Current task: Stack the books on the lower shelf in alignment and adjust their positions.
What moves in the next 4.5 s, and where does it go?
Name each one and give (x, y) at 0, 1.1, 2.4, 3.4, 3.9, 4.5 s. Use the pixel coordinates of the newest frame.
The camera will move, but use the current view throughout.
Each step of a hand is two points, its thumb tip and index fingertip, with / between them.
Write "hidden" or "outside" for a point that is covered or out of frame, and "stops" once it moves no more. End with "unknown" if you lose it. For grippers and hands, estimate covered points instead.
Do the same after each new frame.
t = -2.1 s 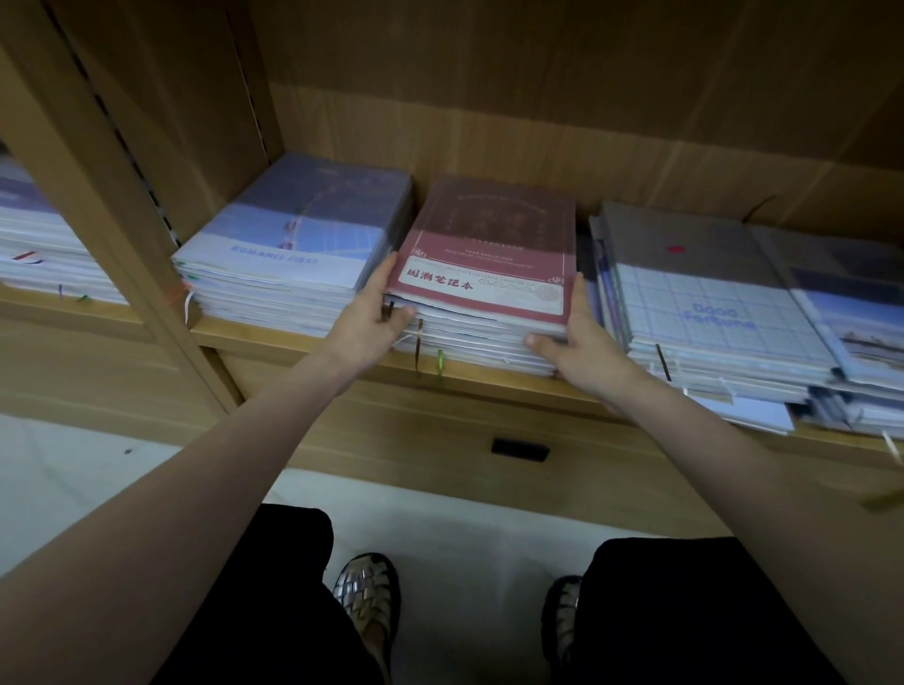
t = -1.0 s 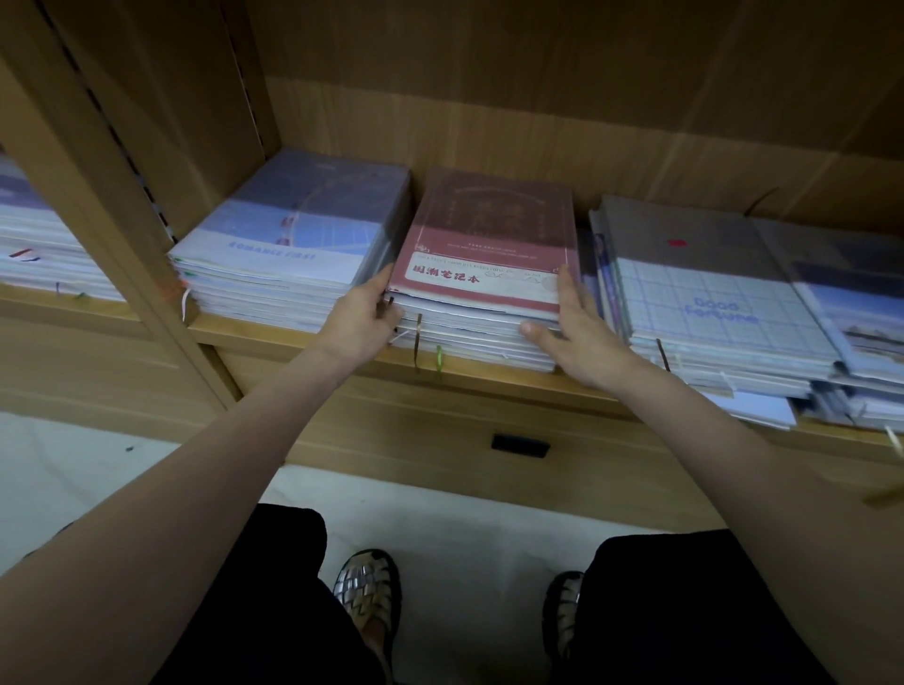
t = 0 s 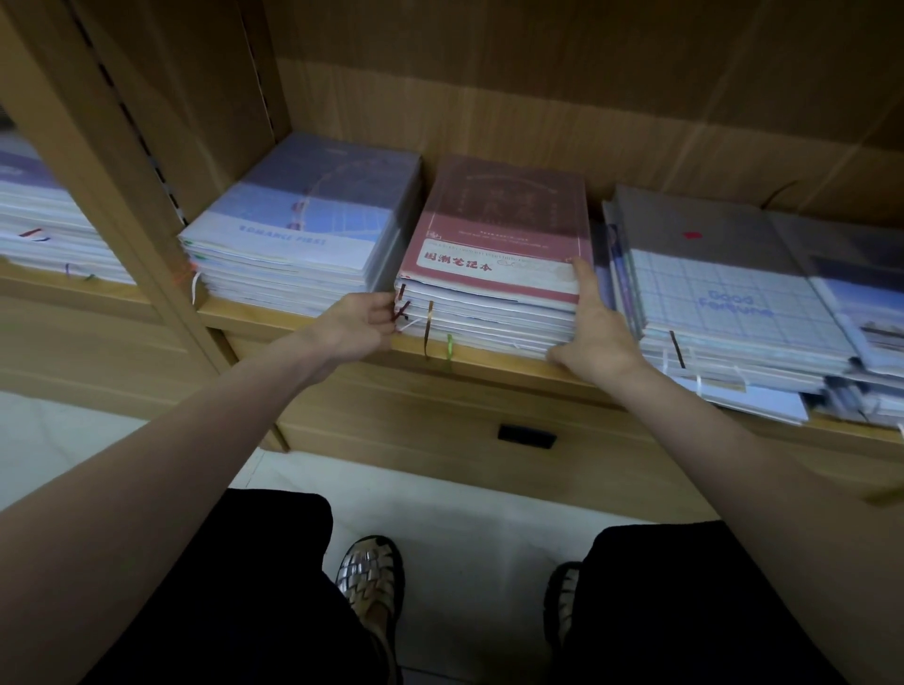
left hand: (390, 338)/(403, 307) (385, 315)/(395, 288) (389, 316)/(404, 242) (377, 347)/(386, 295) (391, 309)/(394, 306) (389, 317)/(389, 315)
right hand: (552, 349)/(573, 253) (539, 329)/(563, 248) (541, 329)/(558, 265) (534, 345)/(573, 253) (545, 336)/(553, 302) (545, 337)/(564, 302)

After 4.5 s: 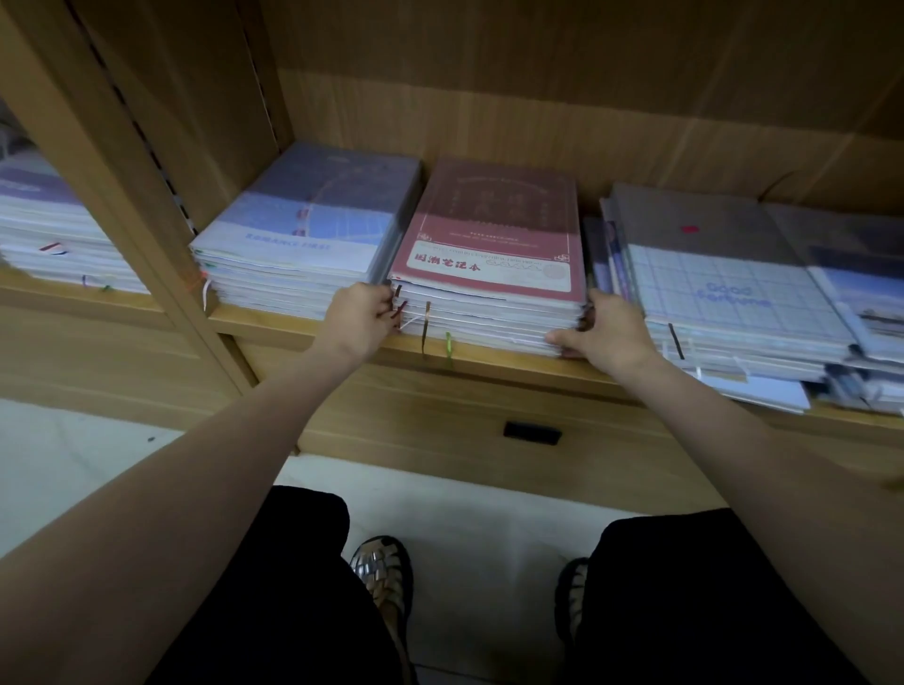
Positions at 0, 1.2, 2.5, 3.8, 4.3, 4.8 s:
left hand: (393, 317)/(393, 315) (402, 313)/(397, 299) (391, 296)/(397, 255) (387, 288)/(403, 249) (399, 359)/(401, 302) (396, 282)/(408, 229)
right hand: (545, 332)/(563, 297) (543, 342)/(565, 289) (549, 311)/(567, 267) (547, 305)/(566, 263) (543, 348)/(571, 254) (592, 319)/(593, 270)

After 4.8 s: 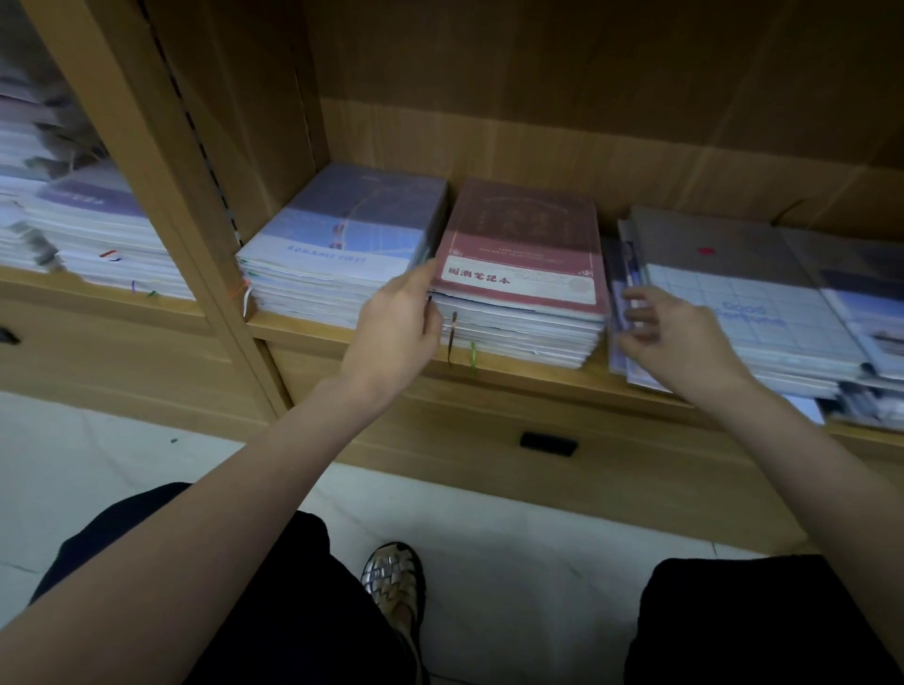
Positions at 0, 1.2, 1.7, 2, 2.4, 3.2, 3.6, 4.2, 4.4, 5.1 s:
stack of blue plaid Good Fortune notebooks: (734, 301) (734, 301) (734, 301) (734, 301) (733, 301) (717, 322) (704, 321) (704, 316) (704, 315) (711, 312)
left hand: (432, 293)/(444, 245) (609, 366)/(657, 312) (657, 390)/(634, 307) (650, 388)/(628, 330) (640, 401)/(649, 350) (605, 416)/(616, 347) (602, 410)/(612, 350) (594, 408)/(603, 344) (597, 405)/(605, 346) (597, 411)/(595, 348)
right hand: (613, 334)/(614, 287) (752, 413)/(777, 330) (819, 384)/(884, 309) (765, 430)/(779, 385) (757, 413)/(779, 376) unknown

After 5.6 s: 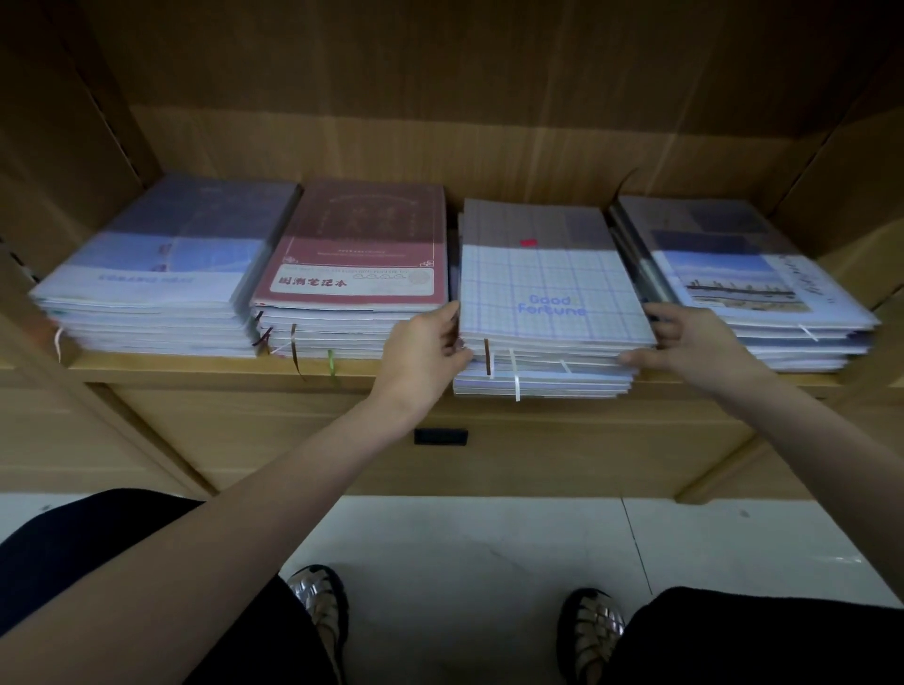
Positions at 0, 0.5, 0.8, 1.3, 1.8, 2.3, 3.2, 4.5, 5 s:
stack of blue plaid Good Fortune notebooks: (547, 287) (542, 281) (542, 279) (546, 279) (555, 285) (557, 279) (599, 184) (552, 281) (550, 282)
left hand: (473, 353)/(478, 297) (462, 342)/(452, 293) (452, 334)/(445, 299) (457, 348)/(453, 303) (482, 330)/(488, 327) (514, 295)/(510, 298) (502, 254)/(502, 240) (457, 338)/(466, 326) (453, 343)/(462, 327)
right hand: (614, 365)/(630, 308) (610, 351)/(623, 302) (611, 351)/(622, 301) (610, 365)/(625, 305) (632, 315)/(634, 306) (632, 320)/(639, 311) (677, 257)/(694, 215) (624, 362)/(635, 333) (615, 370)/(623, 314)

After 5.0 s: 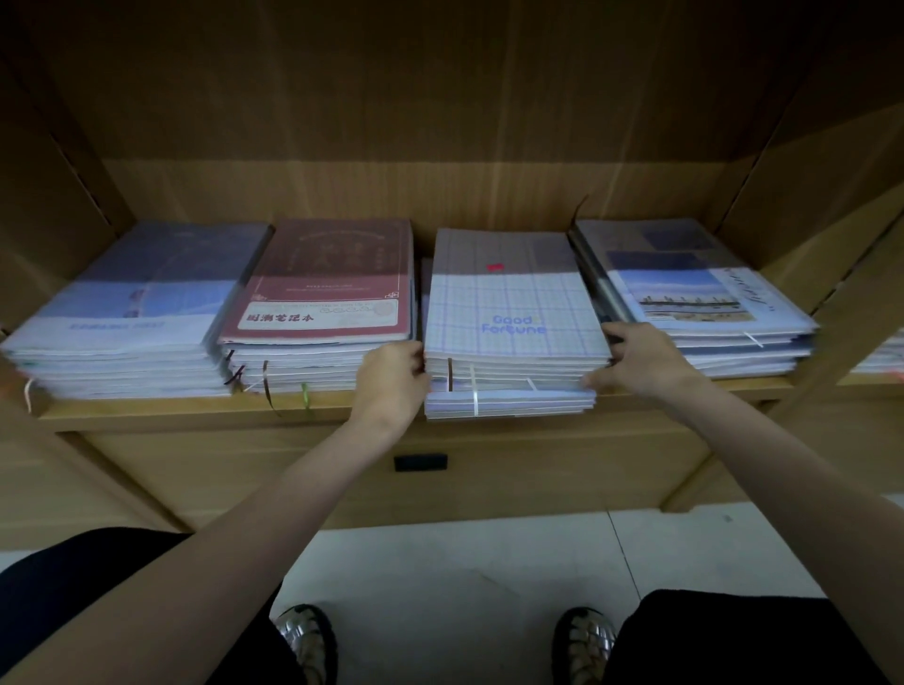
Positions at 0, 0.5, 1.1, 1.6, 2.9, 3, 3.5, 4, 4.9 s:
left hand: (423, 370)/(431, 354) (413, 374)/(426, 375) (420, 405)/(426, 362) (436, 424)/(446, 376) (442, 386)/(442, 343) (436, 391)/(438, 338) (437, 419)/(438, 350) (443, 418)/(435, 346) (444, 369)/(446, 319)
right hand: (579, 387)/(583, 332) (575, 385)/(581, 342) (576, 388)/(573, 331) (568, 404)/(584, 316) (585, 382)/(602, 305) (582, 381)/(598, 304) (572, 375)/(587, 298) (572, 375)/(576, 309) (562, 370)/(567, 318)

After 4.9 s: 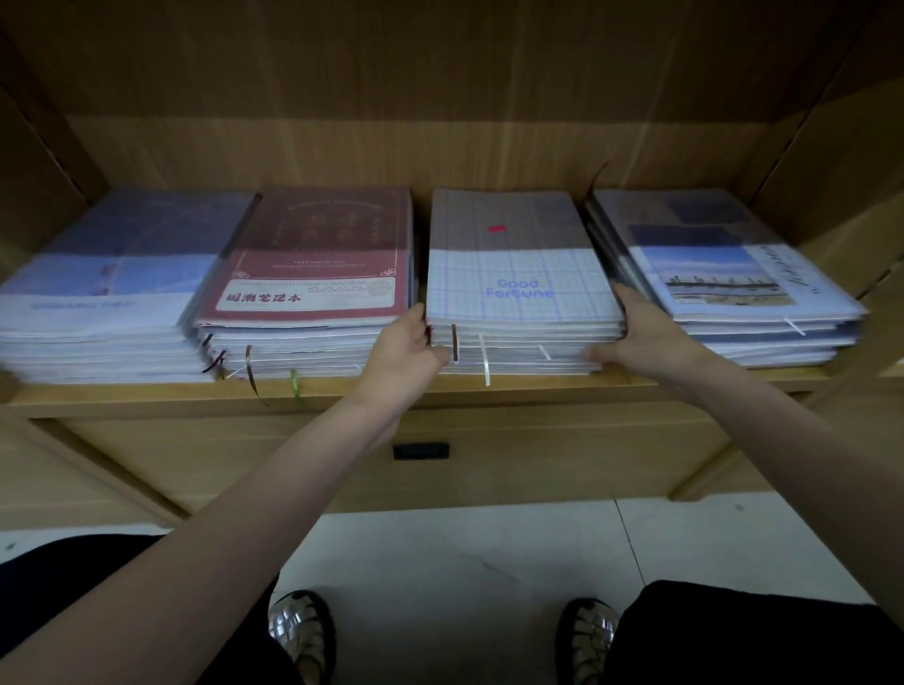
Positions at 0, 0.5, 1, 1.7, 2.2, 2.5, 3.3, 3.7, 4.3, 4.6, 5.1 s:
left hand: (446, 357)/(448, 300) (440, 381)/(452, 334) (445, 404)/(430, 342) (449, 408)/(437, 339) (453, 411)/(437, 341) (445, 396)/(437, 322) (472, 398)/(431, 321) (249, 331)/(253, 282) (213, 390)/(225, 353) (242, 401)/(260, 356) (250, 424)/(233, 349)
right hand: (576, 357)/(583, 300) (576, 361)/(605, 278) (586, 375)/(611, 298) (596, 363)/(605, 310) (602, 359)/(613, 344) (584, 372)/(609, 300) (574, 313)/(597, 284) (526, 312)/(529, 244) (405, 385)/(414, 316) (409, 395)/(419, 325) (399, 403)/(407, 329)

